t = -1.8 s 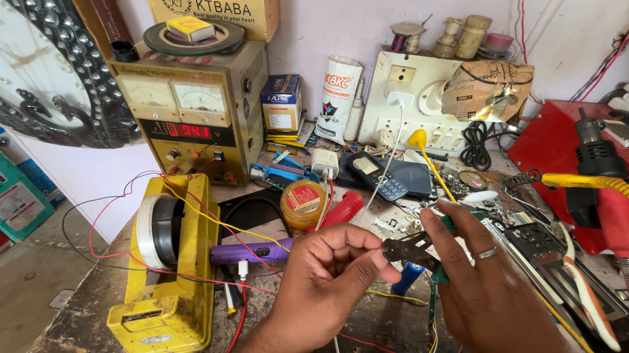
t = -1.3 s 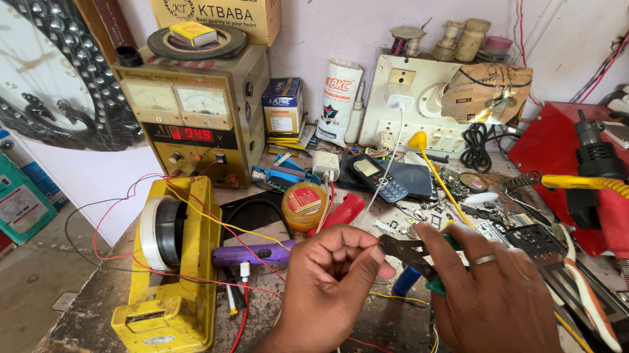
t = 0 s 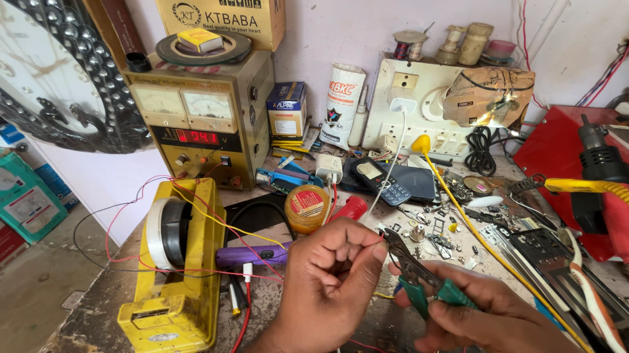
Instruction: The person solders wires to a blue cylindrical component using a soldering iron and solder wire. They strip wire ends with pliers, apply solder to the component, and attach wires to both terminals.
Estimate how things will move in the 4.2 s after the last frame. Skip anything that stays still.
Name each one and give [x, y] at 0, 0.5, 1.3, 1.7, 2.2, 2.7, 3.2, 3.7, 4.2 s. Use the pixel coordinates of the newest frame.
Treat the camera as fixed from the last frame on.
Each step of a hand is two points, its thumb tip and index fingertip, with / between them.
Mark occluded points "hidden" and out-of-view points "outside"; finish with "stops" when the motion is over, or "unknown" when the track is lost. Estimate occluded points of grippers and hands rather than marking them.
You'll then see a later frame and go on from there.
green-handled wire stripper pliers: [423, 280] [451, 253] [429, 251] [429, 254] [427, 258] [426, 259] [426, 261] [424, 265] [437, 275]
thin red wire: [381, 235] [383, 240] [381, 241] [380, 242] [380, 244] [380, 247] [381, 249] [381, 249] [397, 245]
left hand: [382, 253]/[380, 256] [374, 251]/[380, 246] [380, 254]/[384, 243] [379, 255]/[384, 249] [379, 254]/[383, 250] [379, 257]/[383, 255] [381, 261]/[381, 262] [383, 261]/[380, 266] [389, 254]/[392, 260]
right hand: [441, 301]/[428, 280] [447, 268]/[438, 226] [444, 290]/[434, 209] [445, 291]/[434, 216] [446, 290]/[432, 218] [445, 288]/[429, 220] [447, 295]/[426, 229] [443, 299]/[428, 235] [441, 296]/[426, 261]

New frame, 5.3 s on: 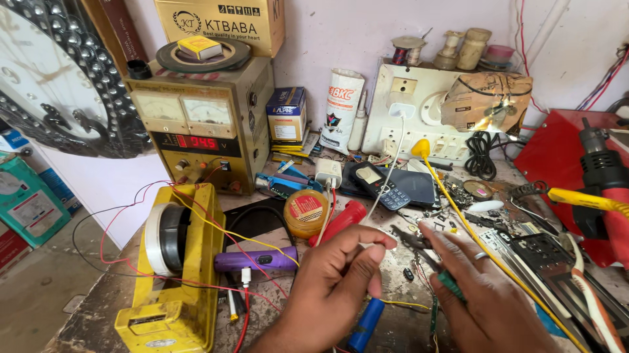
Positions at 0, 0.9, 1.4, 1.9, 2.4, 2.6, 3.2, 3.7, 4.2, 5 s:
green-handled wire stripper pliers: [436, 268] [420, 274] [492, 218] [487, 239] [481, 248] [506, 280] stops
small round flux tin: hidden hidden [473, 301] [473, 301] [473, 301] [473, 301] [473, 301] [473, 301] [473, 301] [472, 260]
thin red wire: [389, 247] [380, 248] [388, 252] [396, 256] [396, 272] [394, 272] [413, 275] [416, 278] [434, 283] [445, 269]
left hand: [379, 253]/[389, 245] [377, 261]/[383, 273] [392, 276]/[401, 285] [381, 258]/[394, 259] [376, 259]/[385, 250] [381, 262]/[382, 245] [409, 279]/[402, 274] [407, 286]/[406, 284] [416, 293]/[419, 280] [438, 274]/[427, 275]
right hand: [433, 280]/[426, 221] [428, 295]/[420, 237] [484, 226]/[471, 226] [478, 249]/[486, 223] [457, 260]/[478, 234] [439, 273]/[433, 253] [424, 291]/[419, 277] [427, 283]/[422, 275] [483, 336]/[454, 265] [464, 289]/[471, 229]

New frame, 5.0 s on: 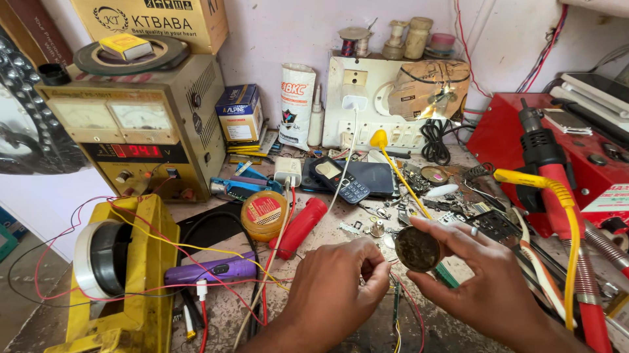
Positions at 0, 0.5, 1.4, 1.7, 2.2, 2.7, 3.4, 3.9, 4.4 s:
small round flux tin: [418, 249] [415, 266] [424, 256] [419, 263] [421, 284] stops
thin red wire: [392, 261] [393, 263] [394, 263] [392, 257] [366, 239] [384, 254] [380, 256] [377, 257] [338, 232]
left hand: [386, 267]/[376, 269] [388, 268]/[380, 275] [386, 266]/[377, 272] [384, 265]/[376, 270] [354, 250]/[354, 248] [367, 266]/[366, 255] [363, 261]/[362, 256] [362, 261]/[360, 256] [326, 236]/[331, 233]
right hand: [414, 278]/[415, 219] [411, 293]/[409, 244] [417, 285]/[415, 228] [415, 295]/[412, 241] [437, 248]/[446, 225] [407, 269]/[407, 247] [406, 270]/[403, 250] [431, 253]/[421, 252] [367, 329]/[334, 306]

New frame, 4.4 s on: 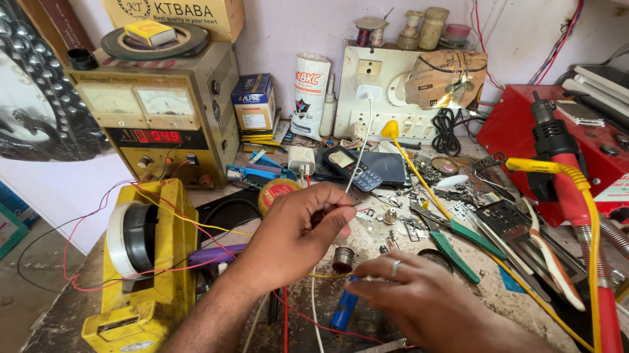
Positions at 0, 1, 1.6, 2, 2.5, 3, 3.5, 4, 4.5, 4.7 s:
blue cylindrical battery: [345, 305] [386, 270] [388, 264] stops
yellow soldering iron: [531, 165] [531, 165] [531, 165] [531, 165] [572, 151] [536, 218] [516, 230] [509, 232] stops
thin red wire: [359, 212] [386, 249] [384, 249] [382, 249] [386, 257] stops
left hand: [347, 215]/[352, 213] [383, 257]/[379, 259] [382, 254]/[374, 257] [374, 254]/[365, 256] [381, 267]/[378, 259] [378, 267]/[376, 260] [376, 269]/[375, 261] stops
right hand: [384, 307]/[353, 284] [388, 288]/[378, 263] [419, 276]/[412, 218] [503, 189]/[549, 173] [590, 162]/[575, 161] [606, 189]/[579, 201] [587, 206]/[562, 214] [572, 217]/[553, 219] [567, 219]/[548, 220] [568, 218]/[548, 219]

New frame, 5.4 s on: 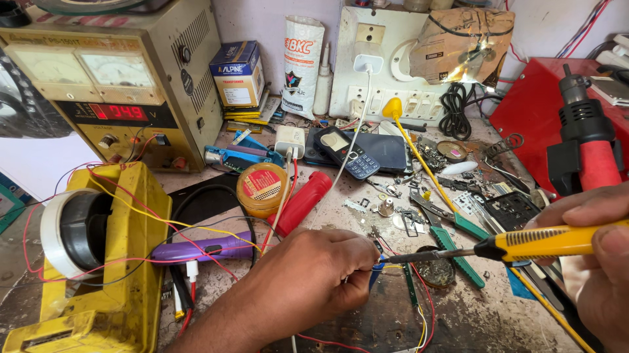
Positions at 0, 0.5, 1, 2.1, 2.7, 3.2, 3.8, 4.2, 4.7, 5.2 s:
blue cylindrical battery: [377, 271] [377, 271] [377, 271] [377, 271] [377, 271] [377, 271] [381, 269] [398, 257] [409, 261] [395, 259]
yellow soldering iron: [523, 245] [521, 247] [520, 249] [521, 243] [520, 243] [593, 213] [428, 210] [468, 204] [485, 204] [472, 199]
thin red wire: [376, 265] [375, 264] [376, 265] [377, 263] [375, 263] [376, 262] [382, 266] [392, 261] [400, 265] [396, 240]
left hand: [358, 279]/[354, 272] [359, 280]/[356, 271] [359, 280]/[355, 271] [358, 280]/[354, 271] [358, 280]/[354, 270] [360, 281]/[356, 272] [369, 280]/[366, 266] [379, 268]/[370, 255] [381, 268]/[381, 254] [382, 246]/[381, 240]
right hand: [608, 224]/[578, 218] [610, 232]/[578, 221] [606, 233]/[570, 216] [601, 220]/[567, 210] [608, 222]/[569, 209] [587, 220]/[574, 203] [389, 283]/[409, 243] [398, 275]/[448, 237] [408, 277]/[471, 250] [411, 259]/[456, 222]

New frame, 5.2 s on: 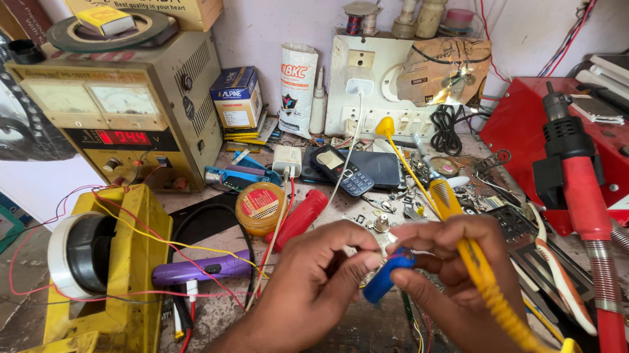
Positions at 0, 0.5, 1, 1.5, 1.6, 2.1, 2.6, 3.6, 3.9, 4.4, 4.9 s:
blue cylindrical battery: [388, 276] [407, 275] [399, 271] [381, 268] [382, 269] [382, 268] [374, 265] stops
yellow soldering iron: [454, 218] [448, 227] [458, 228] [426, 219] [424, 217] [426, 219] [473, 223] [513, 255] [508, 255] [504, 255] [504, 261]
left hand: [375, 264]/[373, 257] [371, 319]/[396, 324] [388, 302]/[395, 290] [371, 271]/[368, 274] [370, 268]/[369, 274] [368, 270]/[366, 275] [362, 264]/[357, 273] [360, 267]/[353, 274] stops
right hand: [404, 275]/[444, 238] [434, 251]/[434, 227] [423, 239]/[433, 230] [391, 285]/[418, 251] [392, 284]/[418, 252] [393, 278]/[415, 252] [439, 243]/[449, 202] [586, 230]/[553, 227] [574, 230]/[543, 229] [569, 230]/[544, 236] [561, 236]/[542, 231]

